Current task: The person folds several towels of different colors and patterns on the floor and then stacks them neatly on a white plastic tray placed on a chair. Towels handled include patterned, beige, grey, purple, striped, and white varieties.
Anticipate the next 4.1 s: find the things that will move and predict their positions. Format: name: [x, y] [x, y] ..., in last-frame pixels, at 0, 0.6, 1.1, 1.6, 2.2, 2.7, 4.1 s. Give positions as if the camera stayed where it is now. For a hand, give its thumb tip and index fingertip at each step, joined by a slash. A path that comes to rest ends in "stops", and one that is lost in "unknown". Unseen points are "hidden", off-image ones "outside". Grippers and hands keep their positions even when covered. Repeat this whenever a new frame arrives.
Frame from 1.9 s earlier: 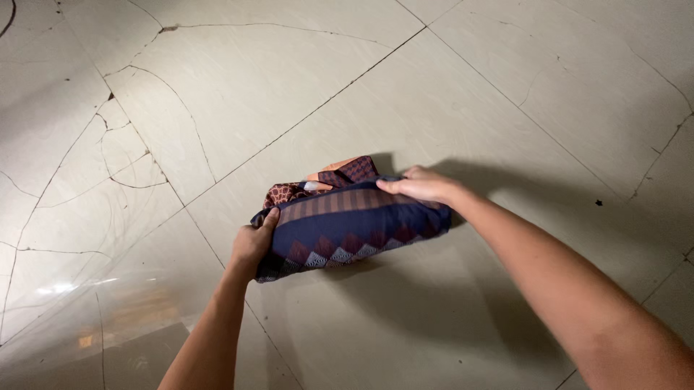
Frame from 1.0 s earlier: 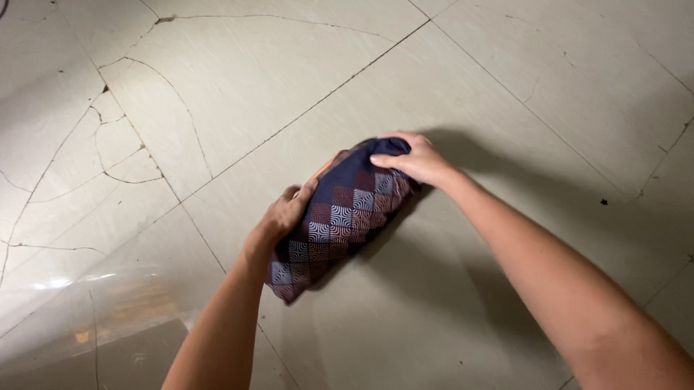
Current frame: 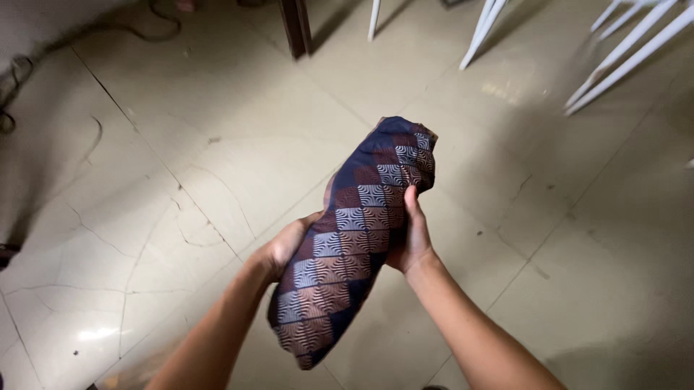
navy diamond-patterned rolled towel: [352, 238] [638, 178] outside outside outside outside outside
left hand: [328, 211]/[351, 220] [566, 112]/[547, 127] outside/[597, 123] outside outside outside outside
right hand: [415, 182]/[366, 180] outside outside outside unknown

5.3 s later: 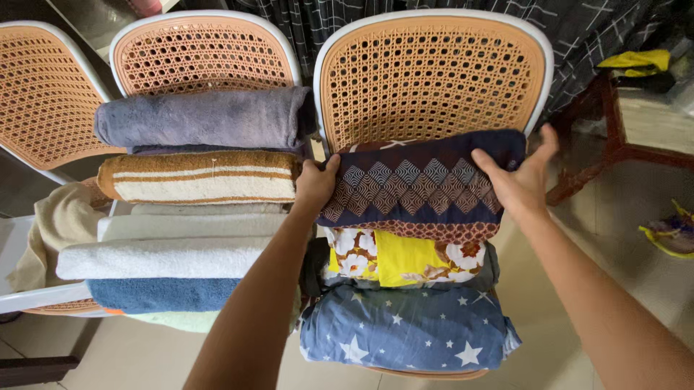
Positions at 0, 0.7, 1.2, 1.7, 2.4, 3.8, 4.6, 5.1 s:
beige towel: [54, 230] [54, 230] [54, 230] [54, 230] [110, 226] outside outside outside
left hand: [339, 162]/[319, 168] [393, 232]/[399, 159] [391, 236]/[402, 169] [352, 201]/[346, 144] [83, 234]/[79, 235] outside outside outside
right hand: [479, 157]/[540, 132] [475, 203]/[434, 168] [447, 237]/[444, 178] [400, 213]/[405, 166] [138, 241]/[142, 235] [12, 167]/[27, 173] outside outside

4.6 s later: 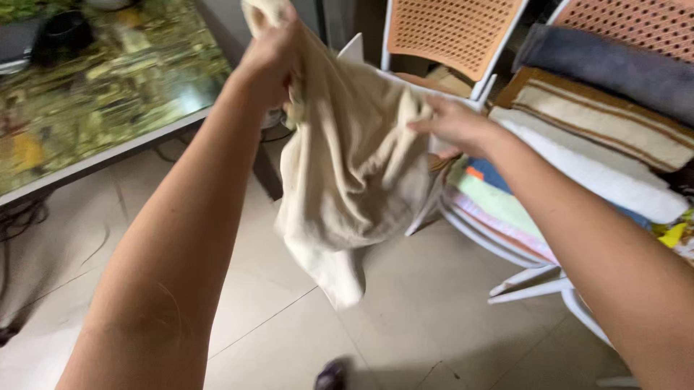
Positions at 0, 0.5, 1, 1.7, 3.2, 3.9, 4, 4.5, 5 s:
beige towel: [345, 163] [268, 244] [173, 267] [113, 274] [113, 314] [95, 375] [71, 388] outside outside
left hand: [288, 12]/[295, 39] [255, 123]/[265, 131] [66, 143]/[71, 155] outside [201, 264]/[202, 256] [114, 271]/[121, 268] [134, 281]/[145, 270] [115, 293]/[119, 279] [159, 347]/[176, 324]
right hand: [406, 128]/[420, 95] [309, 171]/[319, 159] [263, 200]/[274, 189] [293, 219]/[307, 194] [53, 181]/[76, 186] [320, 187]/[326, 186] [254, 235]/[256, 204] [70, 271]/[73, 248] [106, 241]/[100, 229]

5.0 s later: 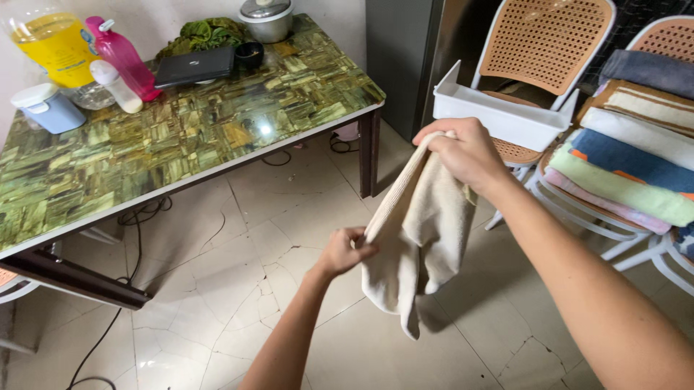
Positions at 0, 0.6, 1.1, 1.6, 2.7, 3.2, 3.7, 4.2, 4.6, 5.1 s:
beige towel: [421, 227] [446, 222] [387, 288] [402, 278] [383, 306] [377, 300] [394, 283] [368, 260] [361, 264] [363, 236]
left hand: [375, 250]/[378, 239] [305, 310]/[303, 305] [400, 235]/[401, 229] [352, 265]/[350, 256] [383, 234]/[387, 234] [390, 239]/[395, 243] [373, 232]/[386, 225] [368, 184]/[374, 191] [332, 165]/[337, 169] [315, 146]/[310, 154]
right hand: [432, 144]/[417, 142] [576, 93]/[560, 82] [416, 238]/[404, 202] [403, 221]/[405, 216] [407, 249]/[406, 243] [400, 246]/[397, 241] [398, 244]/[385, 235] [396, 287]/[397, 251] [388, 324]/[387, 293] [390, 306]/[380, 300]

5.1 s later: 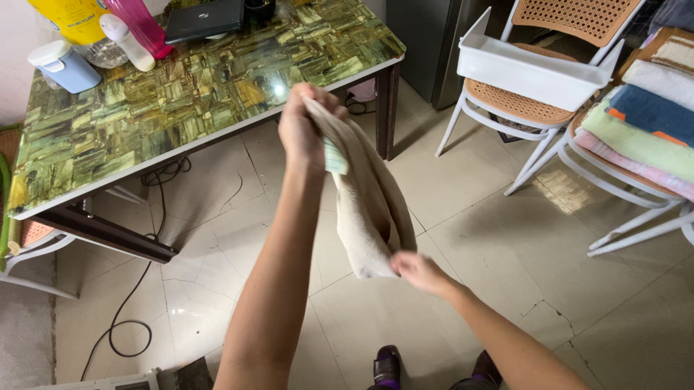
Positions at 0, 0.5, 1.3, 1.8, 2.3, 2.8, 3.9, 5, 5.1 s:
beige towel: [369, 195] [370, 195] [381, 244] [379, 231] [380, 234] [372, 224] [382, 216] [379, 234] [378, 237]
left hand: [316, 95]/[310, 104] [330, 90]/[331, 97] [250, 166]/[249, 161] [234, 181]/[236, 178] [217, 186]/[224, 184] [206, 196]/[218, 190] [257, 169]/[262, 171] [384, 200]/[388, 181] [376, 193]/[382, 180]
right hand: [396, 266]/[386, 260] [364, 244]/[380, 236] [512, 274]/[509, 258] [526, 229]/[535, 230] [533, 215]/[547, 221] [555, 173]/[558, 171] [512, 158]/[515, 151] [391, 179]/[394, 178] [391, 182]/[391, 184]

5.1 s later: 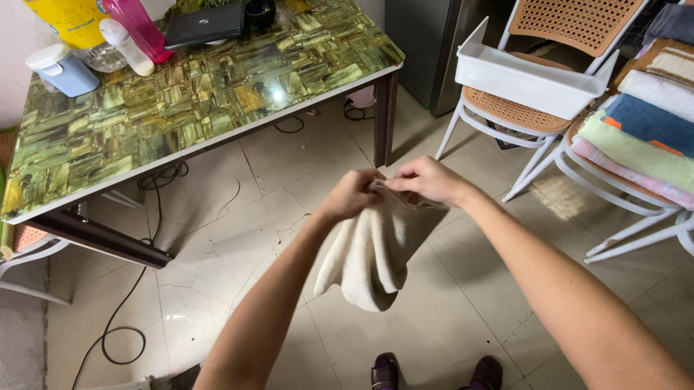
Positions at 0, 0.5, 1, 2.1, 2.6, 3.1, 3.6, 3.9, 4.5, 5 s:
beige towel: [377, 244] [378, 211] [395, 185] [382, 184] [382, 250] [391, 256] [392, 259] [391, 259] [391, 263] [390, 271]
left hand: [376, 200]/[382, 188] [324, 175]/[335, 167] [305, 170]/[314, 162] [334, 174]/[328, 172] [346, 298]/[351, 294] [357, 308]/[356, 310] [357, 302]/[358, 303] [355, 317]/[359, 308] [353, 298]/[350, 300] [354, 299]/[349, 310]
right hand: [391, 190]/[391, 191] [478, 199]/[466, 175] [459, 152]/[470, 147] [429, 159]/[427, 152] [433, 296]/[425, 292] [434, 307]/[434, 306] [428, 308]/[433, 304] [434, 315]/[433, 307] [427, 296]/[430, 299] [430, 308]/[442, 313]

